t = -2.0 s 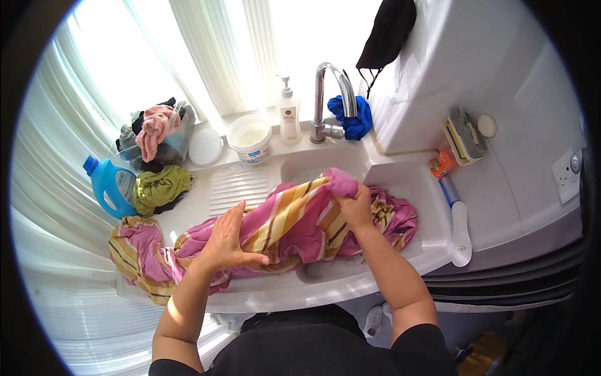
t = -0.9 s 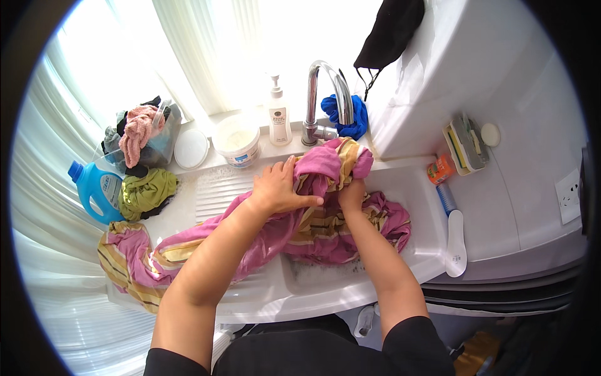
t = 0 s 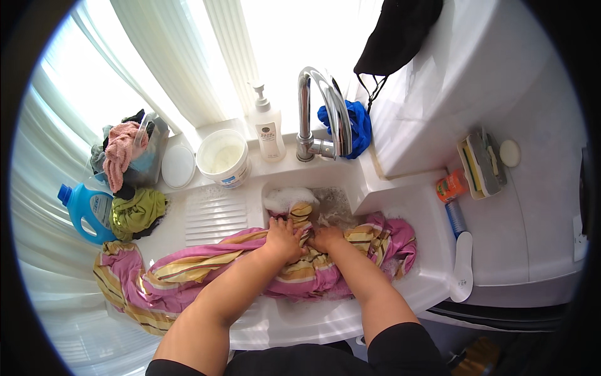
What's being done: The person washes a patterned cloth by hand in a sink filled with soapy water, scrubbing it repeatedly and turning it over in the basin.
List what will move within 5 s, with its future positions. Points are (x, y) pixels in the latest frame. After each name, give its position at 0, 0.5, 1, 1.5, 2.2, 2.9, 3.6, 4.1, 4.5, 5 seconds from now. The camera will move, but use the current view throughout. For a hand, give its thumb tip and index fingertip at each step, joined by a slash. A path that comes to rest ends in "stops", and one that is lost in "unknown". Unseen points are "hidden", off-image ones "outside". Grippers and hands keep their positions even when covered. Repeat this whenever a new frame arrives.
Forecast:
pink and yellow striped cloth: (277, 263) (279, 262) (279, 254) (266, 259) (183, 264) (197, 275) (192, 269) (199, 278) (204, 259) (190, 271)
left hand: (306, 251)/(299, 227) (300, 257)/(295, 221) (284, 198)/(285, 199) (263, 294)/(252, 250) (148, 288)/(138, 271) (218, 301)/(197, 258) (213, 281)/(210, 280) (223, 294)/(201, 258) (209, 228)/(204, 218) (233, 289)/(210, 259)
right hand: (308, 243)/(313, 222) (328, 245)/(333, 227) (374, 239)/(382, 233) (310, 236)/(313, 216) (194, 243)/(202, 220) (228, 302)/(220, 257) (218, 307)/(209, 290) (230, 318)/(210, 265) (208, 245)/(215, 220) (230, 293)/(218, 266)

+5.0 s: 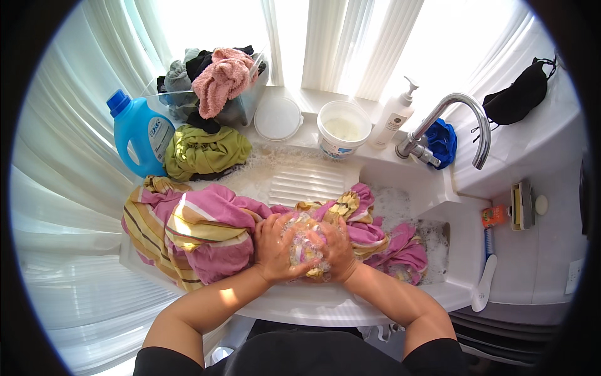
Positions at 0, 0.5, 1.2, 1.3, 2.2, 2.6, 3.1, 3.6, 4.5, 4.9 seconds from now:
pink and yellow striped cloth: (268, 233) (262, 226) (289, 225) (301, 231) (316, 236) (311, 236) (303, 230) (311, 236) (279, 242) (279, 224)
left hand: (316, 260)/(299, 224) (305, 221)/(295, 217) (311, 162)/(316, 151) (339, 173)/(343, 164) (360, 257)/(365, 221) (365, 241)/(359, 223) (361, 257)/(365, 215) (310, 248)/(316, 222) (312, 239)/(291, 197) (308, 167)/(294, 163)
right hand: (303, 264)/(307, 234) (302, 252)/(310, 221) (340, 250)/(346, 229) (368, 261)/(370, 248) (377, 229)/(385, 206) (357, 226)/(364, 220) (376, 223)/(378, 217) (388, 203)/(391, 185) (307, 248)/(309, 218) (303, 180)/(314, 164)

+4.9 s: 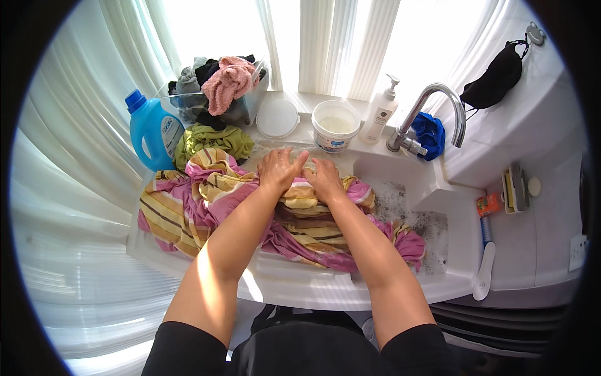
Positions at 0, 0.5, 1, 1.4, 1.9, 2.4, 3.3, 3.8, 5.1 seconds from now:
pink and yellow striped cloth: (280, 214) (277, 219) (285, 221) (280, 219) (277, 213) (276, 212) (287, 217) (312, 210) (290, 230)
left hand: (305, 160)/(293, 158) (311, 197)/(303, 181) (314, 276)/(305, 250) (312, 199)/(304, 184) (322, 233)/(308, 223) (315, 211)/(309, 210) (274, 209)/(273, 180) (338, 173)/(334, 187) (205, 174)/(201, 152)
right hand: (301, 173)/(312, 159) (299, 217)/(307, 192) (305, 285)/(313, 263) (308, 212)/(314, 194) (307, 257)/(319, 223) (312, 231)/(312, 212) (333, 261)/(346, 227) (400, 214)/(401, 221) (356, 198)/(350, 189)

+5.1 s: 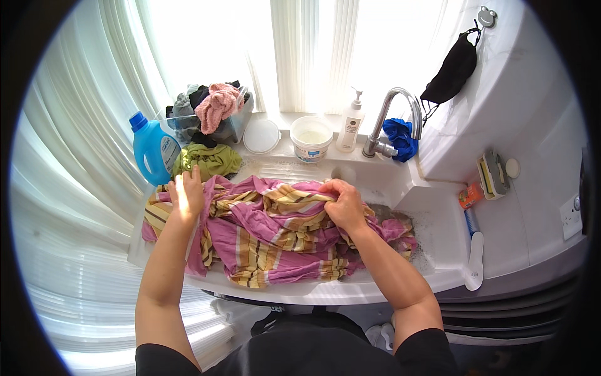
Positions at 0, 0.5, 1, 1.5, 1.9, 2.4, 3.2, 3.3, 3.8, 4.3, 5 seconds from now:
pink and yellow striped cloth: (272, 230) (271, 232) (268, 231) (273, 231) (275, 210) (274, 234) (275, 223) (277, 225) (270, 220) (272, 216) (266, 217)
left hand: (197, 187)/(193, 168) (282, 258)/(272, 232) (290, 227)/(282, 209) (303, 196)/(299, 196) (296, 183)/(290, 184) (302, 208)/(293, 216) (293, 191)/(275, 187) (299, 235)/(281, 216) (281, 206)/(266, 200) (284, 177)/(271, 171) (279, 199)/(276, 199)
right hand: (329, 198)/(323, 189) (288, 280)/(290, 239) (295, 242)/(302, 203) (293, 221)/(302, 196) (297, 189)/(305, 179) (304, 225)/(314, 220) (297, 203)/(298, 196) (298, 239)/(304, 220) (289, 202)/(294, 200) (290, 184)/(300, 178) (282, 208)/(293, 201)

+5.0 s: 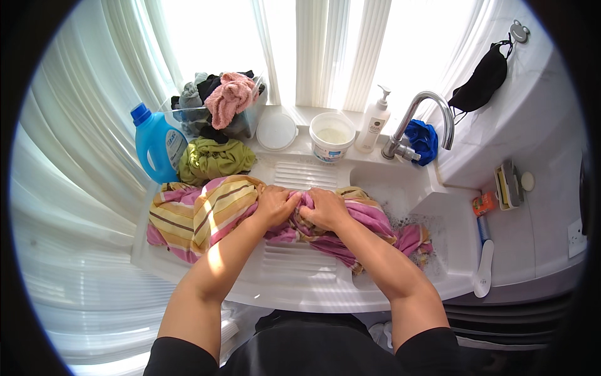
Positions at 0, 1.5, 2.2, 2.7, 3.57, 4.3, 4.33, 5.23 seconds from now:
pink and yellow striped cloth: (284, 219) (290, 234) (288, 216) (290, 225) (286, 214) (289, 236) (292, 236) (329, 237)
left hand: (298, 201)/(294, 200) (316, 218)/(307, 222) (321, 179)/(310, 186) (315, 201)/(308, 210) (308, 198)/(292, 191) (244, 202)/(234, 186) (257, 211)/(245, 186) (371, 226)/(375, 206)
right hand: (302, 211)/(313, 203) (316, 220)/(326, 218) (316, 198)/(324, 197) (318, 210)/(323, 207) (317, 196)/(326, 200) (344, 216)/(352, 195) (346, 221)/(354, 202) (387, 226)/(396, 208)

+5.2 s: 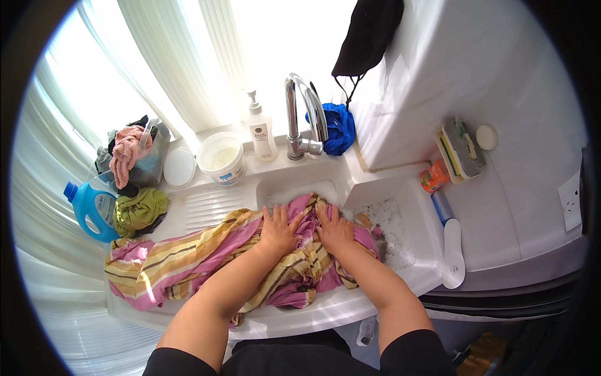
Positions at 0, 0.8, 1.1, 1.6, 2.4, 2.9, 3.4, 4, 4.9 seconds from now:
pink and yellow striped cloth: (258, 256) (262, 254) (254, 261) (236, 265) (206, 275) (213, 267) (218, 259) (210, 253) (206, 269)
left hand: (298, 235)/(299, 211) (301, 207)/(295, 203) (267, 252)/(263, 205) (227, 262)/(227, 242) (222, 261)/(215, 244) (218, 237)/(217, 224) (215, 211)/(210, 211) (215, 213)/(214, 215) (243, 286)/(222, 252)
right hand: (322, 228)/(327, 205) (357, 217)/(357, 202) (310, 253)/(305, 228) (313, 211)/(314, 189) (219, 288)/(219, 242) (215, 257)/(221, 225) (223, 227)/(231, 208) (219, 245)/(230, 215) (235, 299)/(225, 260)

